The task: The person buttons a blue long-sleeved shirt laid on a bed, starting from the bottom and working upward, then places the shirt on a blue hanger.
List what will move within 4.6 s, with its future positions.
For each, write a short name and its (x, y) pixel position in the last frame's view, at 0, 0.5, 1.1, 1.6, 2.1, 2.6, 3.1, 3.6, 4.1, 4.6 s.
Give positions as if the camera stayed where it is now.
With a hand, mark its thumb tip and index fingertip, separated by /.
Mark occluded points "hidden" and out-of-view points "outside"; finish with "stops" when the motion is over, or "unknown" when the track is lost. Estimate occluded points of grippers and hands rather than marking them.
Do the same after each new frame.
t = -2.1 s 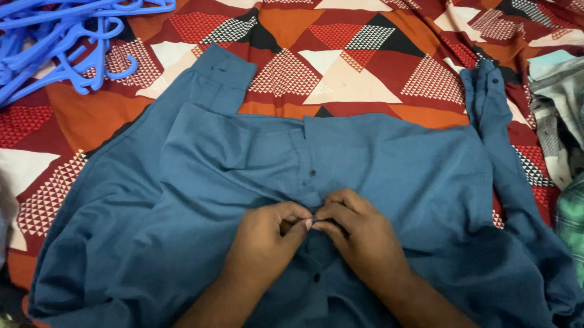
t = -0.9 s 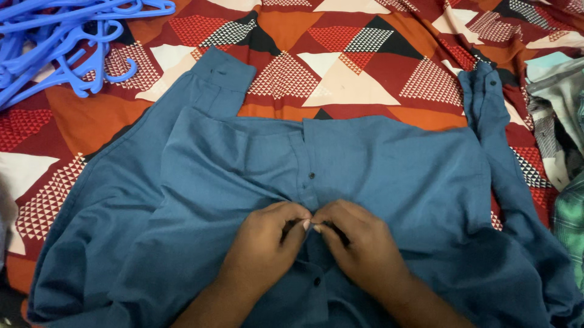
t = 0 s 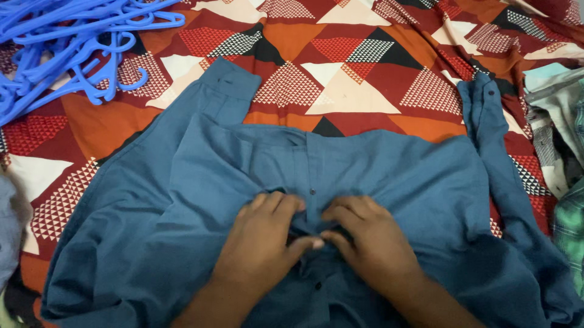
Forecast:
left hand: (316, 239)/(298, 208) (290, 247)/(283, 247) (326, 232)/(297, 214) (321, 251)/(295, 223) (297, 224)/(287, 219) (295, 221)/(288, 216) (292, 225)/(284, 215) (305, 221)/(302, 220) (304, 217)/(304, 222) (302, 217)/(309, 222)
right hand: (325, 237)/(327, 218) (332, 244)/(336, 242) (323, 236)/(317, 215) (318, 229)/(318, 222) (322, 229)/(328, 222) (317, 227)/(320, 221) (319, 227)/(321, 217) (312, 230)/(316, 221) (310, 232)/(313, 223) (315, 226)/(319, 220)

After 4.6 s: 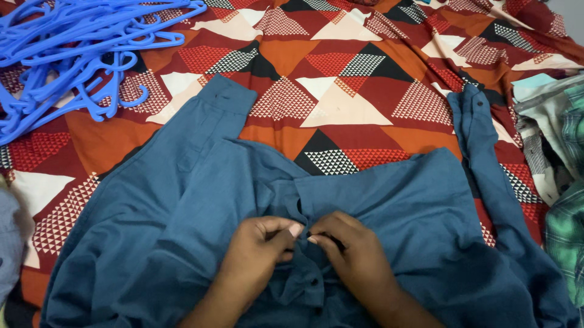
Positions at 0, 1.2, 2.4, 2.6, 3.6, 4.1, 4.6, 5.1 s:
blue long-sleeved button-up shirt: (304, 261) (305, 263) (303, 263) (304, 263) (306, 247) (314, 192) (314, 197) (317, 203)
left hand: (299, 230)/(306, 235) (304, 240)/(304, 239) (303, 244)/(302, 242) (302, 240)/(301, 240) (224, 198)/(208, 176) (181, 45)/(184, 34) (304, 197)/(296, 154) (312, 205)/(304, 173)
right hand: (312, 239)/(315, 233) (311, 244)/(308, 229) (316, 244)/(315, 235) (316, 242)/(314, 233) (400, 196)/(418, 179) (470, 59)/(465, 52) (467, 162)/(504, 154) (478, 140)/(470, 117)

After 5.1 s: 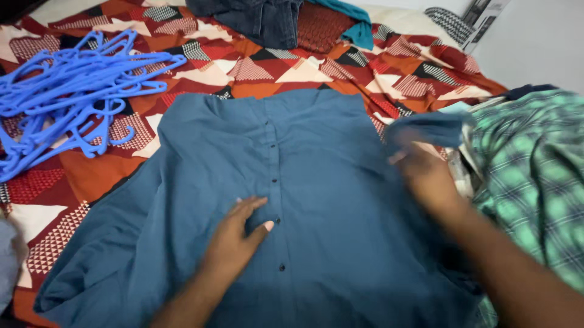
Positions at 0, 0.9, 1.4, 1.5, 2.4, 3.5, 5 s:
left hand: (271, 225)/(264, 197) (274, 237)/(260, 210) (238, 258)/(257, 240) (236, 259)/(257, 239) (245, 246)/(254, 222) (245, 259)/(265, 236) (261, 263)/(255, 241)
right hand: (400, 163)/(394, 145) (303, 233)/(311, 213) (298, 249)/(302, 215) (282, 274)/(285, 231) (274, 287)/(271, 250) (281, 268)/(280, 258) (278, 260)/(276, 250)

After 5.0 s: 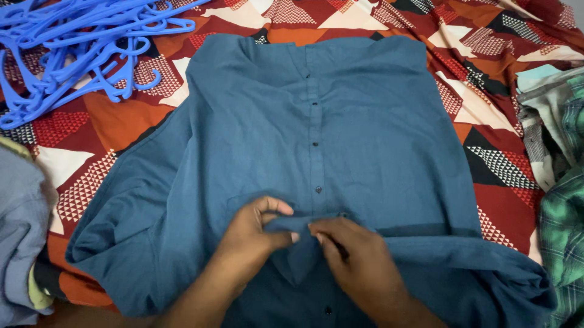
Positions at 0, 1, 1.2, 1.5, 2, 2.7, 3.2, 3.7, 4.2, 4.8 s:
left hand: (298, 236)/(291, 210) (311, 237)/(298, 217) (310, 236)/(293, 221) (305, 234)/(289, 223) (307, 239)/(296, 236) (309, 236)/(294, 235) (308, 244)/(301, 240) (315, 250)/(308, 241) (305, 240)/(312, 230) (306, 238)/(304, 231)
right hand: (320, 235)/(317, 224) (323, 239)/(323, 234) (322, 242)/(321, 236) (323, 236)/(315, 230) (317, 242)/(319, 231) (318, 249)/(315, 234) (315, 252)/(312, 240) (322, 245)/(321, 237) (322, 247)/(323, 239) (318, 250)/(311, 231)

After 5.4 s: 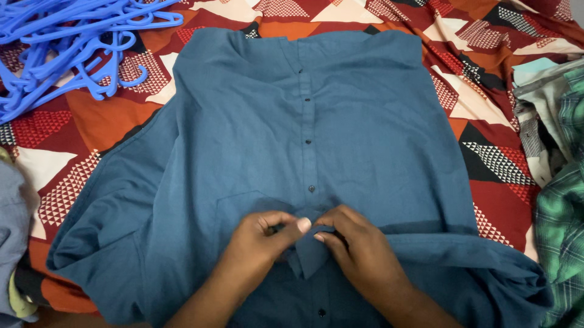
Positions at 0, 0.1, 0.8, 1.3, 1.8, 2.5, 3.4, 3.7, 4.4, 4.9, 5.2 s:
left hand: (307, 224)/(307, 235) (313, 236)/(306, 243) (299, 232)/(307, 223) (311, 233)/(312, 236) (319, 245)/(316, 236) (310, 233)/(313, 236) (304, 227)/(305, 234) (305, 229)/(308, 237) (308, 229)/(312, 237) (307, 233)/(310, 241) (306, 233)/(306, 239)
right hand: (318, 236)/(317, 225) (319, 238)/(319, 227) (321, 240)/(321, 230) (320, 241)/(320, 234) (325, 240)/(323, 232) (318, 239)/(317, 235) (312, 242)/(319, 226) (311, 246)/(320, 238) (314, 244)/(323, 242) (312, 245)/(319, 231) (317, 245)/(323, 235)

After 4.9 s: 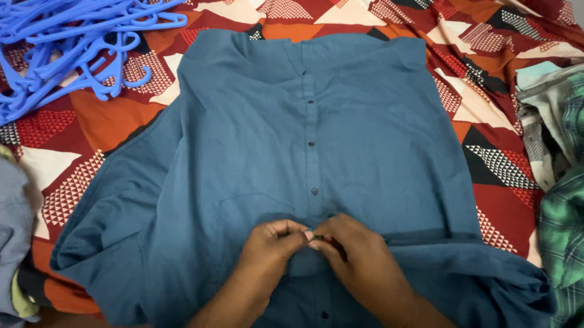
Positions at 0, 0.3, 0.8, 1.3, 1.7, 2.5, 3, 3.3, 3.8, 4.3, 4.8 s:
blue long-sleeved button-up shirt: (311, 191) (310, 189) (311, 187) (307, 189) (308, 189) (312, 182) (316, 187) (330, 193) (374, 198) (361, 203) (355, 206)
left hand: (307, 233)/(310, 241) (306, 233)/(306, 239) (308, 236)/(303, 237) (310, 240)/(301, 240) (308, 241)/(299, 241) (251, 175)/(252, 171) (125, 166)/(107, 162) (267, 192)/(284, 179) (306, 298)/(324, 281) (285, 277)/(282, 265) (285, 220)/(282, 214)
right hand: (312, 245)/(319, 231) (317, 245)/(324, 235) (324, 243)/(321, 232) (319, 244)/(322, 234) (319, 249)/(318, 237) (448, 160)/(501, 116) (336, 237)/(337, 193) (337, 235)/(335, 205) (393, 190)/(382, 203) (402, 213)/(408, 195) (307, 282)/(304, 218)

